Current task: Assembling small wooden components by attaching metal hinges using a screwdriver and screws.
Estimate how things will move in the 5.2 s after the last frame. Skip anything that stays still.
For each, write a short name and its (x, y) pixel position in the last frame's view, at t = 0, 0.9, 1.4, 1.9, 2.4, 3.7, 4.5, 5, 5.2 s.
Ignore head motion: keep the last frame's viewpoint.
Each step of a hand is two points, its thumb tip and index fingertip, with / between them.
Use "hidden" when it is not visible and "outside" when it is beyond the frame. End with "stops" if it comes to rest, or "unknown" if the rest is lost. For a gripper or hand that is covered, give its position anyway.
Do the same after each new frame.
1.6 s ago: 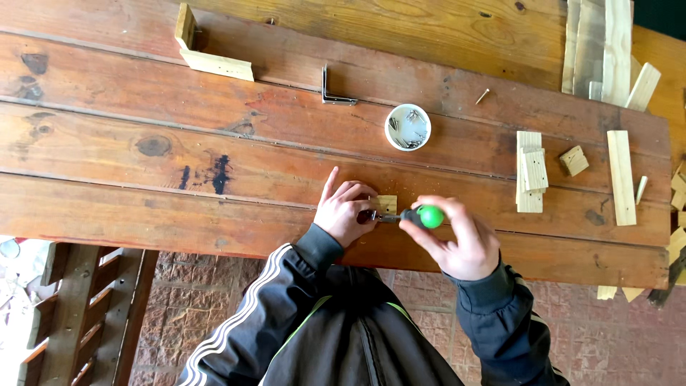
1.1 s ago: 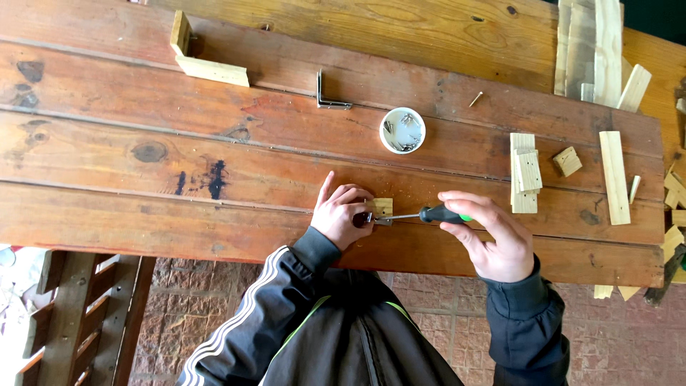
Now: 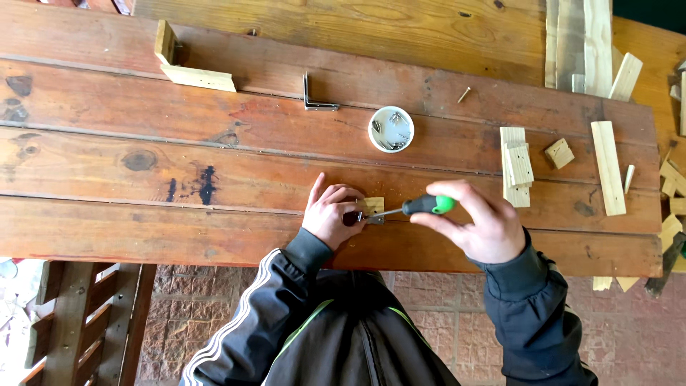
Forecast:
green and black screwdriver: (411, 207) (403, 213) (410, 216) (416, 214) (416, 220) (412, 214) (406, 217) (410, 217) (415, 211)
right hand: (416, 217)/(428, 191) (430, 223)/(417, 205) (432, 228)/(425, 206) (433, 225)/(426, 203) (439, 232)/(430, 214) (435, 225)/(425, 209) (429, 231)/(417, 214) (438, 233)/(427, 212) (415, 219)/(429, 175)

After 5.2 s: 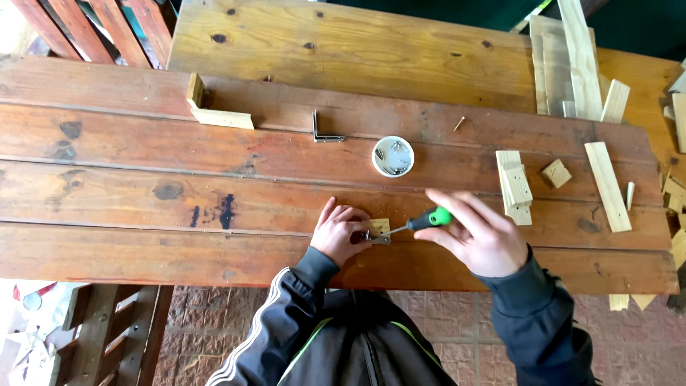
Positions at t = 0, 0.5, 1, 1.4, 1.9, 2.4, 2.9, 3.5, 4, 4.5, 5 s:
green and black screwdriver: (413, 224) (423, 228) (471, 222) (461, 233) (455, 231) (453, 231) (455, 225) stops
small wooden block with metal bracket: (379, 229) (379, 230) (378, 233) (377, 233) (375, 229) (365, 237) (368, 228) (387, 239) (360, 235) (337, 236) (344, 232)
left hand: (369, 245)/(367, 231) (369, 246)/(367, 233) (368, 252)/(370, 224) (367, 251)/(370, 219) (364, 245)/(368, 216) (354, 252)/(357, 218) (361, 243)/(351, 202) (379, 249)/(362, 197) (361, 251)/(362, 219) (353, 256)/(346, 216) (356, 250)/(348, 213)
right hand: (415, 234)/(424, 193) (417, 229)/(451, 220) (500, 199)/(506, 221) (484, 240)/(493, 238) (471, 245)/(481, 237) (461, 241)/(471, 230) (381, 239)/(380, 237) (389, 237)/(388, 230) (372, 234)/(377, 228) (452, 225)/(451, 218) (506, 200)/(542, 181)

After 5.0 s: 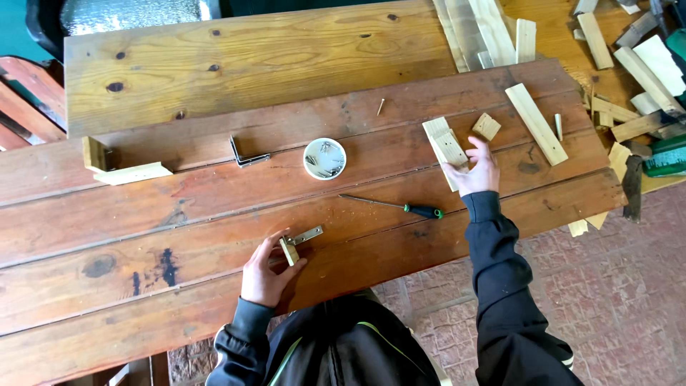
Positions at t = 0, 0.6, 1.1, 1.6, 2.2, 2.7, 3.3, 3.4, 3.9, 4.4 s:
small wooden block with metal bracket: (289, 250) (299, 245) (301, 250) stops
rectangular drilled wooden block: (451, 150) (358, 204) (323, 242) stops
left hand: (307, 263)/(288, 230) (317, 258)/(296, 223) (314, 266)/(303, 231) stops
right hand: (442, 166)/(468, 138) (368, 220)/(370, 187) (336, 257)/(327, 235) (333, 254)/(330, 232) (334, 253)/(328, 233) (331, 238)/(325, 229) (335, 227)/(329, 219) (342, 200)/(339, 194) (339, 159)/(338, 160) (324, 238)/(320, 235)

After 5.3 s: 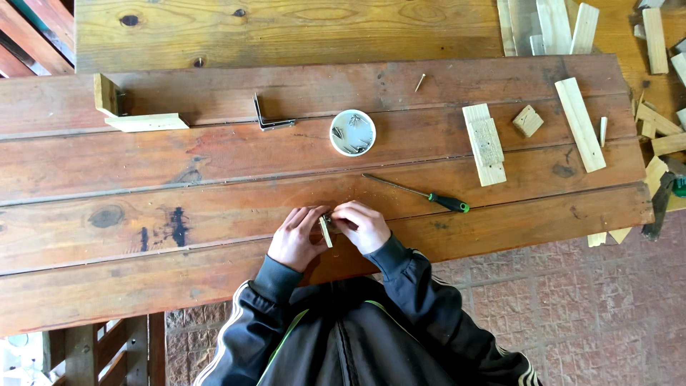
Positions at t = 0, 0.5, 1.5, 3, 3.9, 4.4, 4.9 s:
green and black screwdriver: (428, 195) (428, 195) (428, 195) (428, 195) (413, 209) (364, 216) (358, 220)
right hand: (334, 221)/(333, 222) (334, 213)/(333, 205) (337, 221)/(330, 216) (377, 211)/(387, 196) (430, 213)/(446, 180) (380, 221)/(384, 184) (376, 226)/(371, 189)

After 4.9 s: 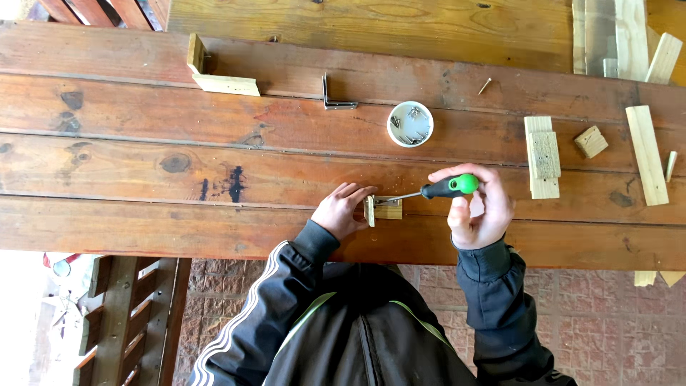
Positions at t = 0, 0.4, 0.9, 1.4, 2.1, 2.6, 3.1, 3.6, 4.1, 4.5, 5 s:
green and black screwdriver: (431, 191) (425, 188) (404, 192) (396, 174) (412, 177) (422, 184) (420, 180) (423, 190) (415, 191) (404, 197) (408, 195)
right hand: (452, 196)/(448, 164) (444, 195)/(438, 164) (404, 199)/(407, 166) (384, 182)/(386, 149) (383, 179)/(413, 159) (411, 192)/(429, 163) (398, 186)/(421, 159) (410, 202)/(424, 177) (422, 203)/(411, 175) (425, 214)/(413, 192) (420, 207)/(414, 181)

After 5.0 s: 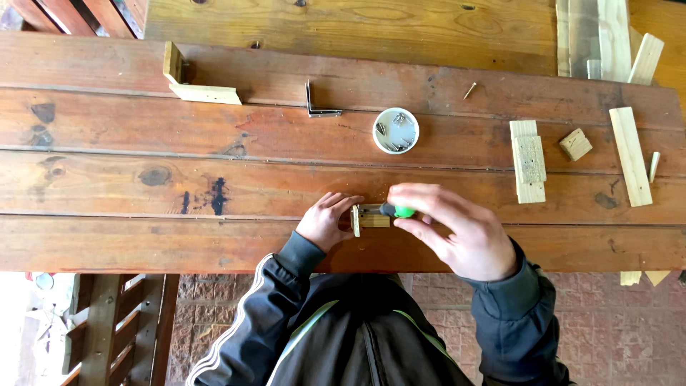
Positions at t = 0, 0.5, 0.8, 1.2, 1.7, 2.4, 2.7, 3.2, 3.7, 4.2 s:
green and black screwdriver: (390, 209) (386, 210) (370, 234) (339, 292) (496, 194) (410, 185) (412, 186) (413, 187) (404, 188) (400, 185)
left hand: (352, 233)/(360, 200) (354, 239)/(356, 204) (356, 231)/(362, 199) (355, 217)/(359, 198) (354, 232)/(362, 200) stops
right hand: (403, 221)/(397, 195) (378, 222)/(390, 194) (396, 238)/(378, 220) (317, 265)/(305, 253) (533, 205)/(494, 173) (404, 181)/(427, 154) (405, 182)/(428, 155) (408, 180)/(438, 157) (390, 182)/(415, 161) (387, 177)/(405, 157)

